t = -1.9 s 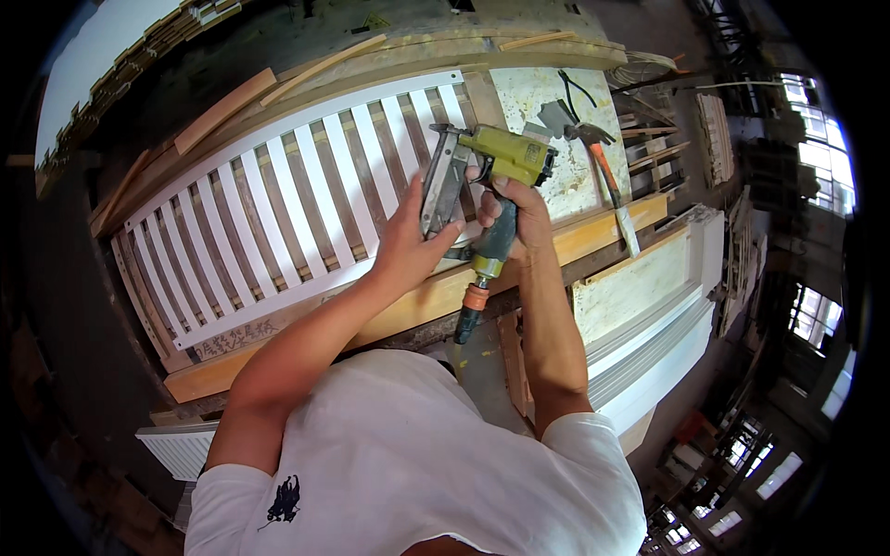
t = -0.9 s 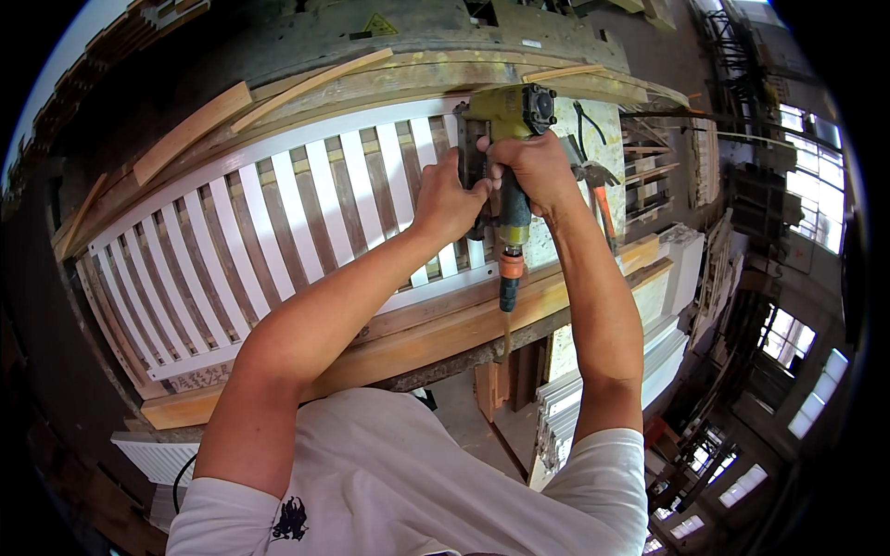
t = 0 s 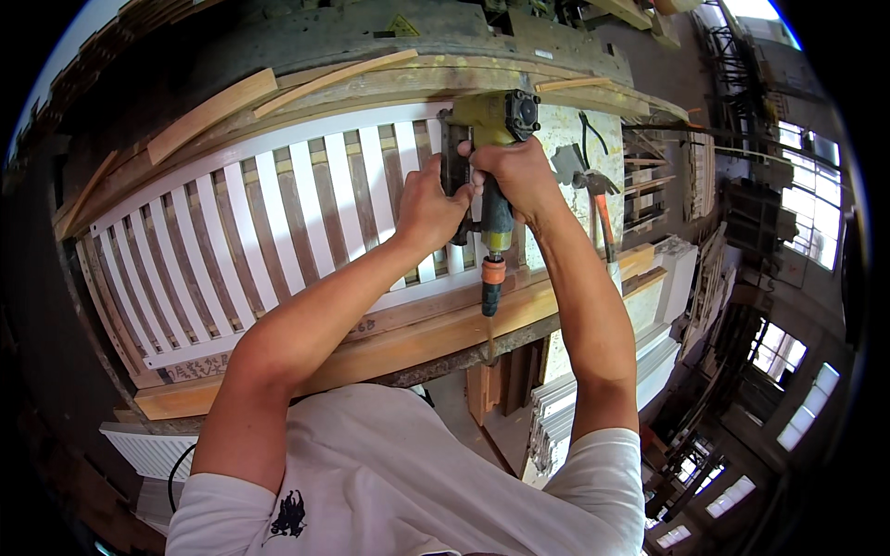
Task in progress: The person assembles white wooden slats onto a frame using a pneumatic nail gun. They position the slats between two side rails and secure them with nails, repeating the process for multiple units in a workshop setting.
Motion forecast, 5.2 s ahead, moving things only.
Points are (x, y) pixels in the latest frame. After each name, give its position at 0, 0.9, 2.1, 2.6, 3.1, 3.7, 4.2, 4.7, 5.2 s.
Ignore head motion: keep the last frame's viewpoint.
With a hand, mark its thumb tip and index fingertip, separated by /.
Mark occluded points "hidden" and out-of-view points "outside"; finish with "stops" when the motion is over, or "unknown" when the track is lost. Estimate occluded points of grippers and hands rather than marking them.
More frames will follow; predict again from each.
green pneumatic nail gun: (489, 133) (454, 133) (388, 140) (369, 140) (344, 144) (309, 150) (312, 151) (279, 159) (264, 158)
left hand: (468, 189)/(455, 172) (436, 190)/(430, 179) (380, 204)/(372, 183) (367, 196)/(360, 186) (349, 204)/(342, 188) (321, 211)/(311, 189) (326, 207)/(314, 185) (297, 210)/(289, 198) (284, 210)/(277, 201)
right hand: (473, 156)/(464, 150) (436, 164)/(428, 154) (368, 170)/(363, 166) (350, 173)/(345, 170) (319, 175)/(321, 179) (285, 193)/(280, 183) (287, 190)/(287, 185) (254, 196)/(254, 194) (242, 197)/(245, 191)

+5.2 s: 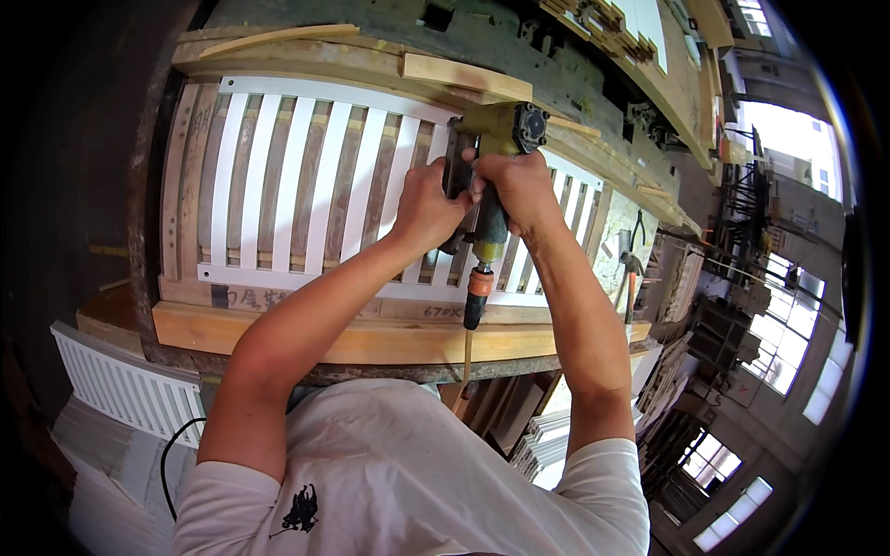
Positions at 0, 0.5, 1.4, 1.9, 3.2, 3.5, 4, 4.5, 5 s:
green pneumatic nail gun: (495, 143) (487, 139) (447, 124) (430, 116) (364, 94) (357, 93) (331, 88) (317, 84) (294, 81)
left hand: (472, 189)/(465, 179) (458, 188)/(453, 177) (425, 174)/(419, 158) (415, 174)/(408, 154) (369, 152)/(351, 127) (362, 156)/(348, 133) (346, 141)/(325, 117) (334, 139)/(313, 116) (314, 140)/(298, 117)
right hand: (480, 162)/(470, 157) (466, 161)/(457, 154) (425, 150)/(418, 143) (401, 137)/(406, 148) (338, 122)/(338, 124) (328, 119)/(337, 129) (307, 116)/(308, 117) (291, 114)/(297, 117) (267, 112)/(272, 113)

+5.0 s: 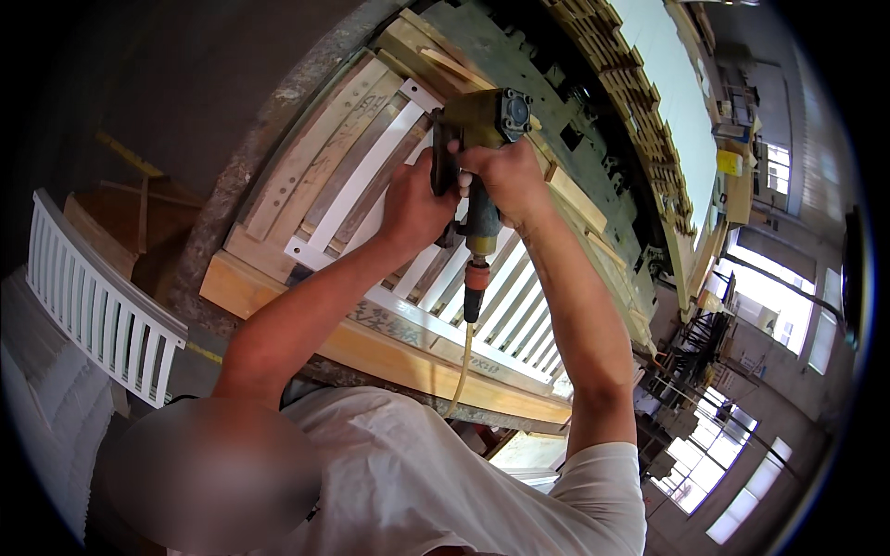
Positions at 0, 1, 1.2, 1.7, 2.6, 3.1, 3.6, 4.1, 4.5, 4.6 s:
green pneumatic nail gun: (480, 136) (467, 120) (479, 139) (537, 335) (556, 400) (555, 399) (549, 397) (545, 394) (541, 393) (537, 391)
left hand: (456, 187)/(452, 159) (453, 168)/(441, 150) (459, 189)/(448, 173) (503, 354)/(510, 337) (528, 408)/(534, 386) (529, 408)/(533, 388) (522, 407)/(526, 385) (519, 408)/(521, 380) (514, 408)/(517, 376) (511, 407)/(516, 378)
right hand: (459, 153)/(458, 154) (445, 140)/(445, 142) (459, 162)/(456, 162) (529, 349)/(526, 340) (553, 407)/(554, 401) (549, 408)/(551, 400) (545, 407)/(544, 397) (539, 404)/(538, 395) (534, 403)/(534, 394) (531, 403)/(531, 392)

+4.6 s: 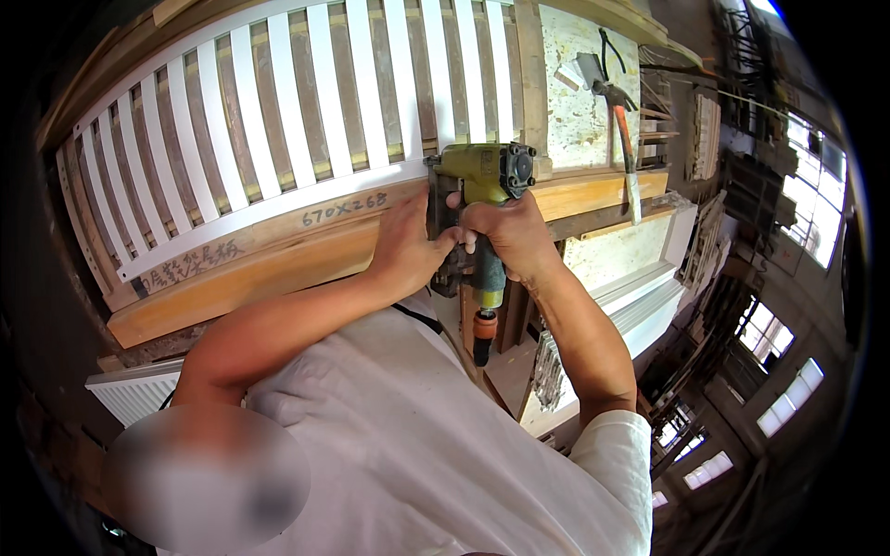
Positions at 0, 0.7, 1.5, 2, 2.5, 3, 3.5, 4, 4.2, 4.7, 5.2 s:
green pneumatic nail gun: (483, 188) (448, 190) (410, 195) (397, 195) (366, 200) (332, 204) (295, 213) (281, 215) (256, 219) (253, 225) (244, 226)
left hand: (465, 233)/(447, 186) (430, 238)/(411, 197) (394, 246)/(373, 204) (385, 248)/(359, 205) (365, 254)/(338, 213) (336, 259)/(312, 223) (311, 265)/(282, 229) (299, 269)/(270, 233) (280, 272)/(252, 239) (276, 273)/(244, 245) (269, 274)/(237, 247)
right hand: (467, 215)/(459, 197) (431, 220)/(422, 202) (390, 230)/(380, 212) (374, 234)/(365, 217) (346, 243)/(336, 224) (314, 252)/(304, 232) (277, 256)/(270, 248) (263, 256)/(257, 249) (243, 263)/(237, 255) (240, 264)/(236, 253) (229, 267)/(225, 257)

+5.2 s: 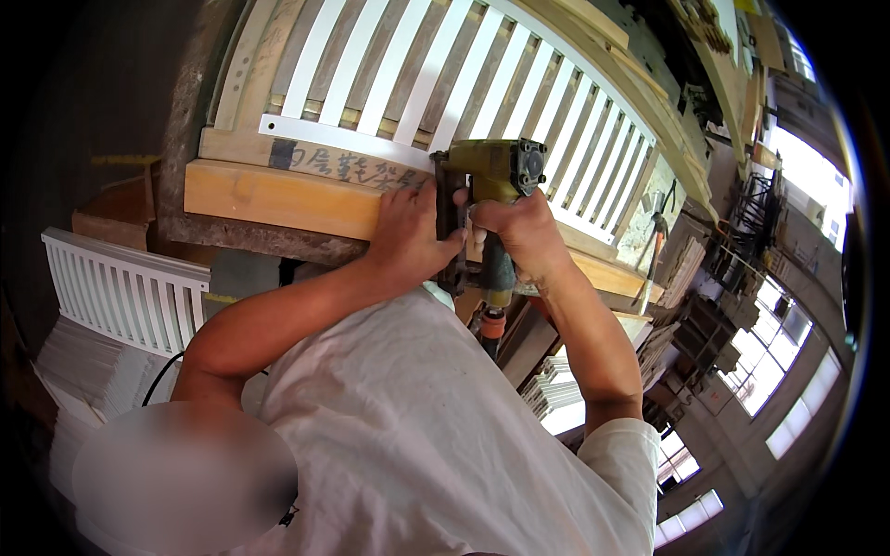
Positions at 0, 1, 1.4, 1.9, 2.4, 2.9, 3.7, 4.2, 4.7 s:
green pneumatic nail gun: (491, 186) (458, 170) (428, 154) (424, 155) (407, 148) (378, 137) (331, 123) (318, 125) (312, 121)
left hand: (458, 232)/(442, 192) (436, 223)/(416, 180) (423, 213)/(394, 169) (417, 212)/(388, 169) (409, 206)/(379, 169) (395, 199)/(359, 157) (374, 183)/(333, 146) (370, 177)/(321, 137) (367, 175)/(323, 139)
right hand: (474, 209)/(466, 198) (448, 201)/(437, 192) (423, 188)/(410, 175) (414, 187)/(405, 174) (403, 181)/(394, 173) (378, 170)/(371, 165) (341, 156)/(341, 153) (328, 155)/(325, 150) (328, 151)/(325, 145)

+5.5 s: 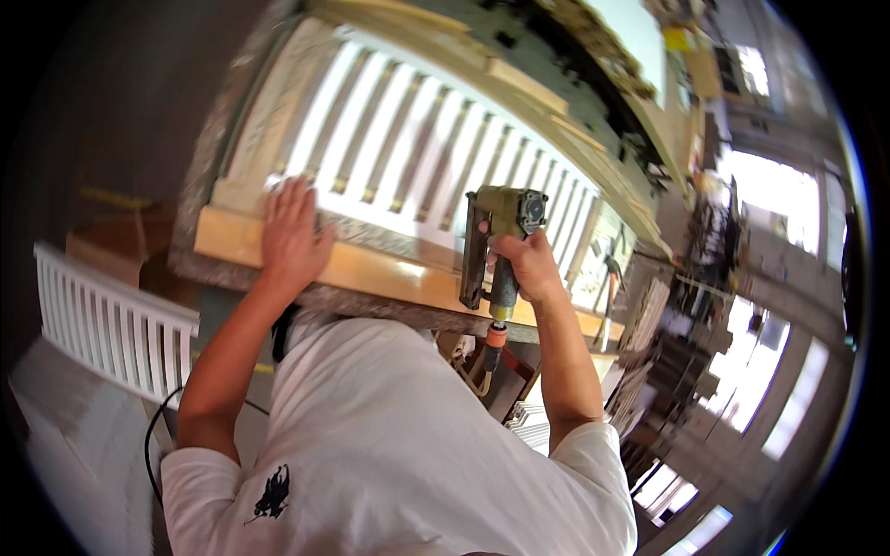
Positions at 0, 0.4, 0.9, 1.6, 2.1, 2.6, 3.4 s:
green pneumatic nail gun: (502, 231) (590, 282) (579, 259) (590, 292) (590, 292) (590, 292) hidden
white slatted wooden panel: (442, 150) (442, 150) (461, 175) (517, 214) (477, 204) (396, 200) (121, 353)
left hand: (324, 224)/(309, 191) (391, 214)/(394, 181) (461, 116)/(463, 84) (519, 177)/(545, 144) (366, 164)/(301, 130) (172, 231)/(51, 309) (168, 400)/(171, 394)
right hand: (495, 240)/(487, 226) (579, 287)/(591, 285) (572, 264)/(584, 263) (645, 233)/(657, 223) (628, 253)/(632, 251) (648, 201)/(635, 205) (157, 305)/(167, 304)

